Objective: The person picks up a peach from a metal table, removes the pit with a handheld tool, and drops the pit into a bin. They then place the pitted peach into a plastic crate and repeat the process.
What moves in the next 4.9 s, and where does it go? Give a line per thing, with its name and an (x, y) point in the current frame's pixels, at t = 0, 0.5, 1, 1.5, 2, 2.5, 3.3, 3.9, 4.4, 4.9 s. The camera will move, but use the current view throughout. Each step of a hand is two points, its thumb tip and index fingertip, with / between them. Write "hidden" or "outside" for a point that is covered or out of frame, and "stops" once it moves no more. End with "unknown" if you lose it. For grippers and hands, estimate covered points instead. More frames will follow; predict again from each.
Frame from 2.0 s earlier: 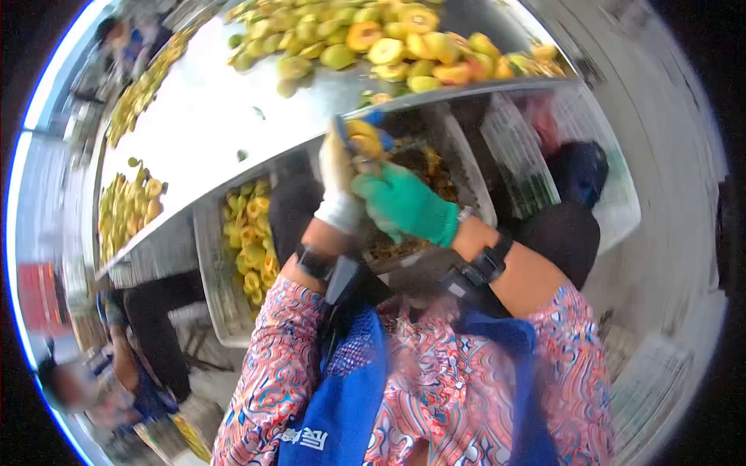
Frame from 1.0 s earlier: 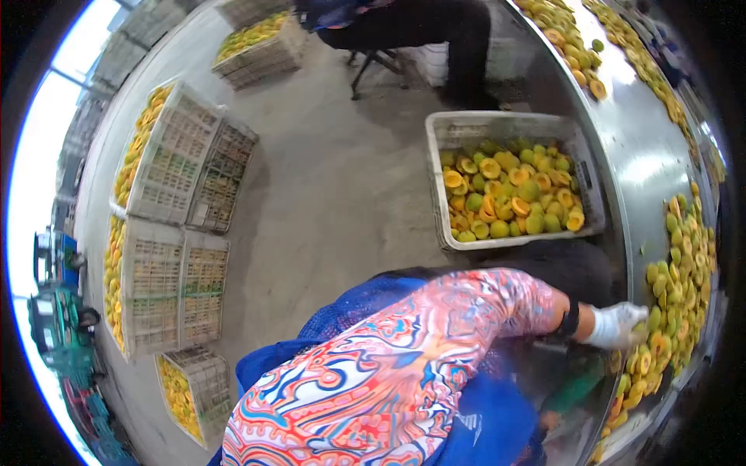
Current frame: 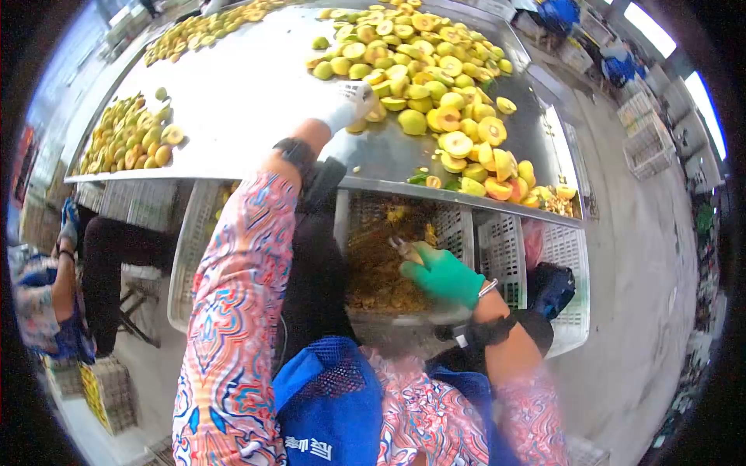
metal pitting tool: (402, 248) (447, 208) (444, 207) (418, 215) (416, 230) (422, 228) (432, 240) (434, 234) (416, 271) (423, 282)
yellow peach half: (375, 111) (426, 127) (436, 187) (415, 202) (406, 218) (406, 211) (420, 212) (427, 206) (276, 226) hidden
left hand: (374, 101)/(364, 94) (422, 140)/(423, 119) (427, 161)/(443, 158) (401, 162)/(423, 179) (409, 179)/(418, 204) (404, 175)/(416, 185) (417, 183)/(423, 186) (418, 169)/(439, 180) (279, 200)/(280, 192) (465, 145)/(460, 125)
right hand: (405, 267)/(410, 254) (439, 223)/(440, 208) (435, 221)/(443, 209) (413, 231)/(428, 223) (411, 244)/(424, 235) (417, 241)/(419, 231) (425, 256)/(428, 275) (425, 251)/(420, 262) (411, 289)/(413, 278) (426, 299)/(422, 292)

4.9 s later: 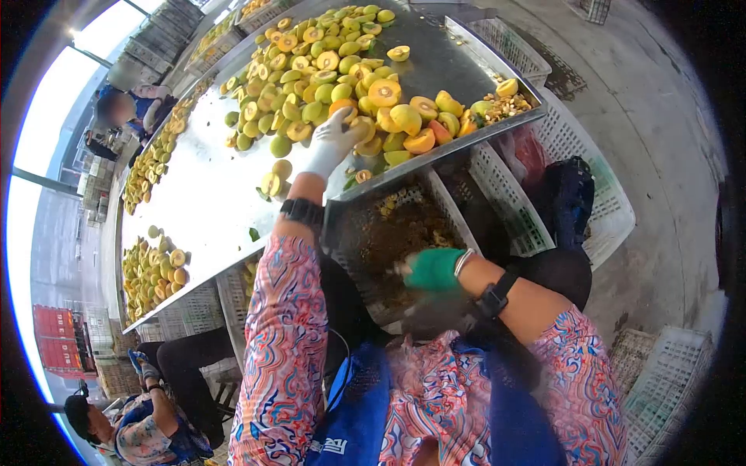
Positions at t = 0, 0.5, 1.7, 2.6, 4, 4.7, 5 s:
metal pitting tool: (401, 269) (374, 185) (362, 224) (365, 233) (380, 211) (382, 179) (385, 191)
pale yellow peach half: (362, 128) (353, 175) (346, 216) (351, 213) hidden hidden hidden
yellow peach half: (369, 146) (369, 146) (369, 146) (369, 146) (369, 146) (363, 199) (366, 202)
left hand: (359, 129)/(348, 113) (338, 152)/(353, 150) (321, 198)/(340, 180) (336, 202)/(339, 187) (295, 211)/(281, 196) (343, 175)/(357, 170) (360, 191)/(362, 180)
right hand: (409, 284)/(408, 277) (368, 202)/(381, 193) (360, 241)/(365, 226) (360, 247)/(360, 248) (378, 230)/(382, 225) (374, 195)/(381, 188) (374, 207)/(382, 201)

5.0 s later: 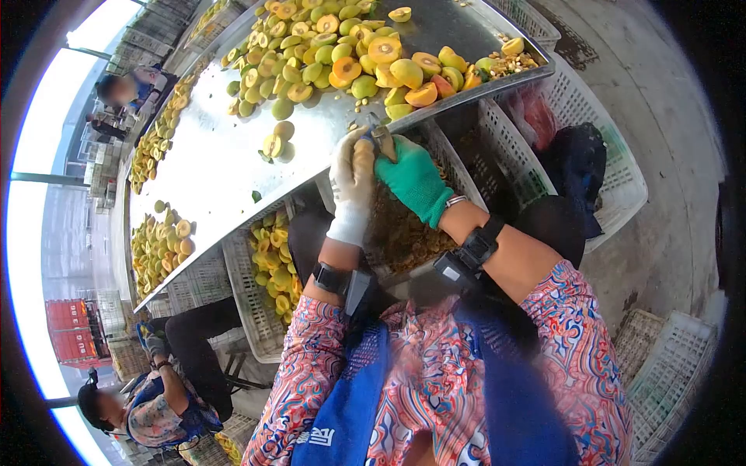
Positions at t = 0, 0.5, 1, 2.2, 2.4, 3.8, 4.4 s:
metal pitting tool: (384, 141) (366, 173) (364, 184) (354, 188) (356, 185) (357, 146) (381, 145)
yellow peach half: (364, 151) (345, 165) (353, 169) (347, 171) (350, 167) hidden hidden
yellow-green peach half: (273, 146) (273, 146) (273, 146) (273, 146) (273, 146) (298, 141) (360, 163)
left hand: (357, 141)/(360, 132) (315, 144)/(339, 143) (328, 145)/(350, 147) (319, 150)/(350, 148) (316, 150)/(351, 145) (303, 136)/(304, 126) (359, 157)/(354, 140)
right hand: (372, 157)/(380, 152) (362, 191)/(371, 177) (363, 204)/(364, 195) (352, 204)/(370, 213) (351, 202)/(364, 214) (347, 167)/(359, 166) (370, 164)/(378, 151)

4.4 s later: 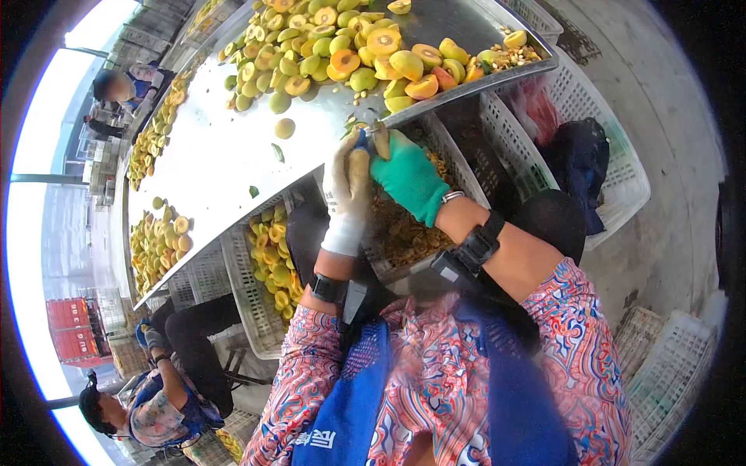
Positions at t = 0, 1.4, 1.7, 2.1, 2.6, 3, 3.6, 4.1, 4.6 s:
metal pitting tool: (380, 139) (354, 178) (353, 178) (357, 181) (348, 181) (340, 177) (428, 241) (397, 219) (345, 182)
yellow-green peach half: (359, 157) (342, 162) (341, 160) (348, 159) (347, 160) (335, 159) hidden hidden hidden
small yellow-green peach half: (284, 128) (284, 128) (284, 128) (284, 128) (284, 128) (284, 128) (284, 128) (274, 136) (324, 175)
left hand: (358, 151)/(353, 134) (323, 148)/(338, 137) (326, 150)/(334, 137) (328, 148)/(340, 134) (316, 145)/(350, 137) (302, 150)/(327, 129) (265, 154)/(252, 143) (258, 134)/(272, 121) (300, 151)/(322, 143)
right hand: (369, 158)/(377, 145) (347, 193)/(353, 210) (347, 195)/(356, 209) (348, 197)/(358, 214) (351, 187)/(354, 211) (338, 184)/(347, 200) (433, 250)/(429, 244) (438, 251)/(434, 244) (344, 201)/(357, 187)

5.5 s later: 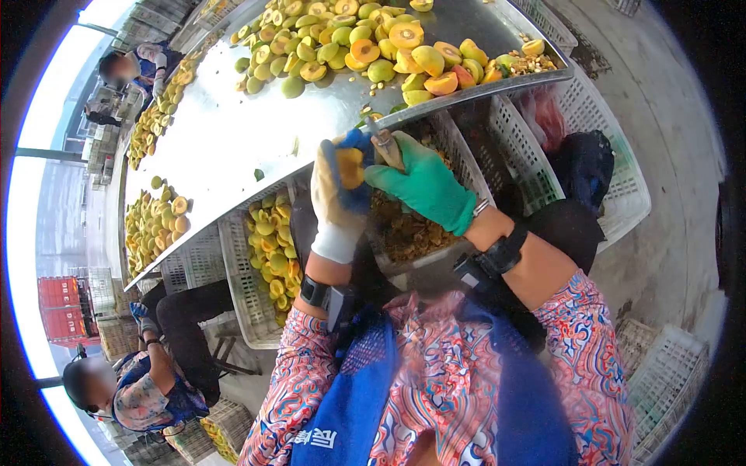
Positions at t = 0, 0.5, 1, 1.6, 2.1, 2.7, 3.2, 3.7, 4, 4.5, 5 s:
metal pitting tool: (386, 146) (375, 160) (394, 128) (379, 114) (385, 128) (386, 133) (378, 137) (411, 199) (403, 189) (405, 133) (384, 146)
orange peach half: (364, 51) (364, 51) (363, 49) (367, 107) (372, 112) (370, 117) (370, 121) (266, 228) hidden hidden hidden
large yellow peach half: (406, 35) (406, 35) (406, 35) (406, 35) (406, 35) (406, 35) (406, 35) (406, 35) (406, 35) (358, 81) (365, 135)
left hand: (326, 146)/(347, 138) (303, 186)/(297, 175) (366, 52)/(345, 38) (344, 83)/(370, 87) (349, 97)/(368, 86) (357, 109)/(363, 95) (351, 113)/(373, 97) (258, 193)/(256, 180) (379, 38)/(374, 18) (367, 74)/(358, 69) (337, 101)/(371, 111)
right hand: (374, 173)/(379, 155) (375, 191)/(374, 175) (397, 150)/(409, 136) (374, 129)/(392, 122) (381, 146)/(392, 135) (384, 148)/(387, 138) (386, 139)/(388, 169) (407, 219)/(400, 200) (406, 209)/(411, 193) (404, 150)/(415, 140) (380, 160)/(399, 149)

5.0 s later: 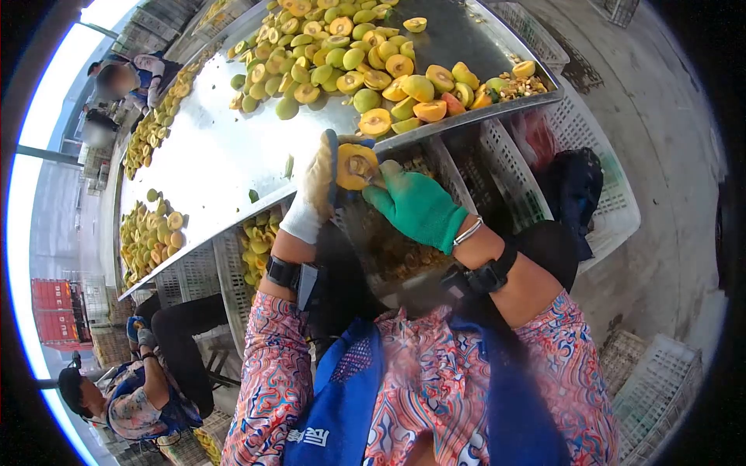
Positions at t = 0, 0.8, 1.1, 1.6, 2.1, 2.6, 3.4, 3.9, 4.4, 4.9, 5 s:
metal pitting tool: (373, 177) (382, 174) (376, 184) (369, 179) (393, 209) (405, 195) (372, 180) (364, 190) (364, 196) (357, 210) (365, 201)
large yellow peach half: (356, 167) (371, 158) (370, 161) (369, 159) (265, 216) hidden hidden hidden hidden hidden hidden
yellow-orange peach half: (374, 122) (374, 122) (374, 122) (374, 122) (374, 122) (378, 121) (359, 169) (341, 186) (357, 178) (346, 190) (304, 204)
left hand: (329, 135)/(362, 142) (345, 137)/(368, 130) (343, 146)/(368, 133) (336, 141)/(372, 129) (246, 195)/(265, 185) (376, 125)/(362, 105) (339, 145)/(356, 139) (320, 164)/(335, 155) (337, 167)/(344, 154) (311, 177)/(331, 160) (277, 188)/(294, 174)
right hand: (369, 191)/(388, 179) (372, 191)/(382, 178) (370, 192)/(375, 214) (369, 191)/(373, 215) (393, 228)/(396, 213) (406, 214)/(418, 203) (368, 194)/(382, 186) (367, 208)/(379, 198) (358, 205)/(361, 213) (370, 208)/(373, 238) (377, 210)/(376, 236)

